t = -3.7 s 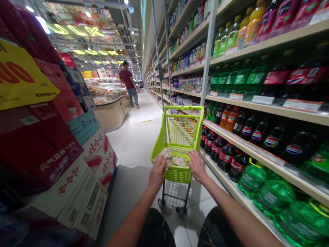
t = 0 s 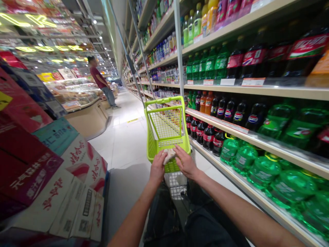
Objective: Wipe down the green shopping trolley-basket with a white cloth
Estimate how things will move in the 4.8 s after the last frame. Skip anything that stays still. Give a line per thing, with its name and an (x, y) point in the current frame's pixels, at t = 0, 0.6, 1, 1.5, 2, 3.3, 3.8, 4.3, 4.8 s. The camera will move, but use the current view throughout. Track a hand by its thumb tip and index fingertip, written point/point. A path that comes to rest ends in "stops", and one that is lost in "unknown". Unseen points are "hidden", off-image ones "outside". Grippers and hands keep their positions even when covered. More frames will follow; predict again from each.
white cloth: (169, 155) (189, 143) (157, 166) (161, 155) (171, 153) (172, 172) (178, 161) (153, 158) (157, 154)
left hand: (166, 161)/(169, 154) (163, 166)/(160, 162) (149, 173)/(151, 171) (150, 175)/(152, 173) (157, 170)/(159, 169) (168, 167)/(174, 173) (165, 170)/(164, 168) (154, 175)/(152, 168) (153, 177)/(151, 169)
right hand: (176, 159)/(172, 149) (184, 159)/(179, 152) (157, 178)/(151, 175) (162, 172)/(156, 170) (172, 166)/(165, 163) (178, 173)/(170, 170) (179, 168)/(173, 166) (157, 170)/(151, 167) (161, 167)/(154, 165)

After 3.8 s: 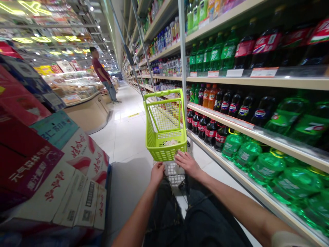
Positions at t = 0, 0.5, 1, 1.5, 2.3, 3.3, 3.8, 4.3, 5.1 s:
white cloth: (178, 154) (153, 151) (158, 147) (169, 144) (179, 150) (183, 148) (181, 146) (158, 150) (156, 162)
left hand: (165, 164)/(165, 162) (154, 169)/(152, 161) (153, 170)/(151, 162) (162, 168)/(161, 160) (167, 166)/(166, 157) (172, 166)/(171, 156) (169, 165)/(168, 156) (159, 166)/(158, 159) (152, 168)/(150, 161)
right hand: (180, 161)/(174, 160) (157, 163)/(151, 161) (161, 161)/(154, 158) (171, 157)/(164, 154) (183, 158)/(177, 155) (189, 156)/(182, 150) (186, 154)/(179, 149) (164, 160)/(157, 158) (160, 164)/(156, 162)

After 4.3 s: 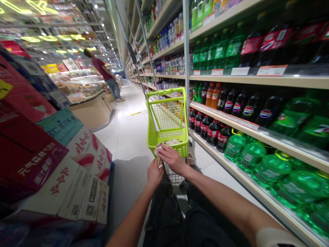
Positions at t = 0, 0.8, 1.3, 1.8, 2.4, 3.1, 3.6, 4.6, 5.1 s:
green shopping trolley-basket: (168, 126) (168, 127) (167, 126) (168, 127) (168, 127) (167, 131) (166, 134) (167, 138) (166, 137)
white cloth: (159, 150) (158, 161) (173, 148) (180, 147) (188, 156) (180, 143) (189, 144) (193, 143) (182, 149)
left hand: (160, 166)/(159, 159) (153, 167)/(151, 160) (163, 166)/(162, 158) (170, 164)/(169, 156) (174, 163)/(173, 154) (156, 158)/(159, 147) (159, 154)/(159, 157) (167, 161)/(168, 158) (166, 160)/(167, 157)
right hand: (166, 160)/(159, 157) (162, 164)/(157, 161) (179, 160)/(172, 157) (186, 157)/(179, 153) (191, 160)/(183, 156) (183, 149)/(175, 144) (193, 154)/(184, 146) (197, 152)/(187, 145) (187, 158)/(177, 151)

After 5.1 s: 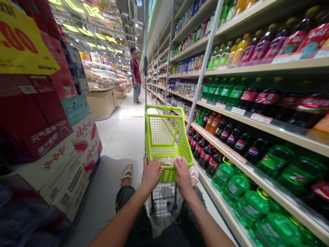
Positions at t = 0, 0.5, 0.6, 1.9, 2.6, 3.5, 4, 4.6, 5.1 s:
green shopping trolley-basket: (167, 146) (166, 146) (166, 145) (162, 149) (162, 148) (156, 154) (153, 152) stops
white cloth: (178, 161) (172, 161) (172, 161) (184, 157) (190, 157) (169, 153) (172, 151) (179, 152) (124, 137)
left hand: (162, 167)/(163, 164) (162, 167)/(163, 165) (162, 167)/(163, 165) (161, 170)/(158, 170) (181, 171)/(176, 167) (153, 154)/(151, 153) (151, 154)/(152, 148) (125, 145)/(120, 133) (109, 148)/(114, 135)
right hand: (180, 170)/(173, 161) (177, 170)/(171, 162) (178, 170)/(171, 161) (185, 167)/(179, 157) (195, 162)/(189, 157) (176, 161)/(170, 153) (178, 162)/(172, 152) (179, 161)/(174, 151) (130, 148)/(122, 140)

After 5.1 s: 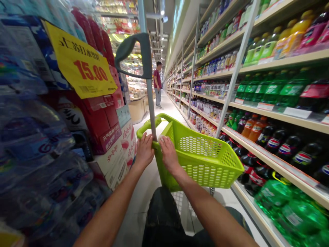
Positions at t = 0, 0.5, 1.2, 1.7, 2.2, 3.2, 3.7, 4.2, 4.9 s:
green shopping trolley-basket: (188, 154) (192, 157) (187, 153) (185, 152) (184, 152) (182, 151) (181, 151) (183, 152) (185, 152)
white cloth: (162, 139) (169, 144) (199, 151) (202, 154) (221, 157) (239, 165) (229, 168) (214, 169) (197, 165)
left hand: (151, 148)/(154, 137) (151, 149)/(155, 137) (179, 158)/(181, 147) (191, 164)/(193, 153) (199, 169)/(201, 156) (199, 171)/(200, 156) (200, 181)/(204, 167) (195, 180)/(200, 166) (182, 177)/(186, 163)
right hand: (167, 150)/(161, 141) (176, 155)/(169, 146) (201, 162)/(196, 152) (207, 165)/(201, 155) (225, 170)/(219, 160) (240, 181)/(234, 168) (232, 184)/(224, 172) (216, 182)/(209, 172) (201, 179)/(194, 169)

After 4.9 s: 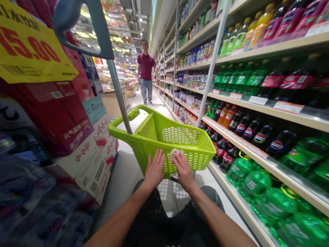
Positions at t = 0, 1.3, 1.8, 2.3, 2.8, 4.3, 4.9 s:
green shopping trolley-basket: (163, 143) (164, 145) (163, 146) (167, 146) (168, 144) (160, 137) (159, 135)
white cloth: (175, 154) (141, 146) (125, 138) (130, 132) (148, 136) (202, 142) (199, 142)
left hand: (161, 169)/(165, 155) (137, 167)/(137, 153) (125, 165)/(123, 151) (126, 154)/(124, 138) (140, 145)/(143, 135) (166, 144)/(168, 140) (168, 143)/(169, 139)
right hand: (178, 167)/(172, 160) (146, 159)/(139, 153) (130, 151)/(123, 145) (133, 142)/(126, 134) (153, 142)/(146, 136) (204, 141)/(197, 137) (203, 151)/(197, 143)

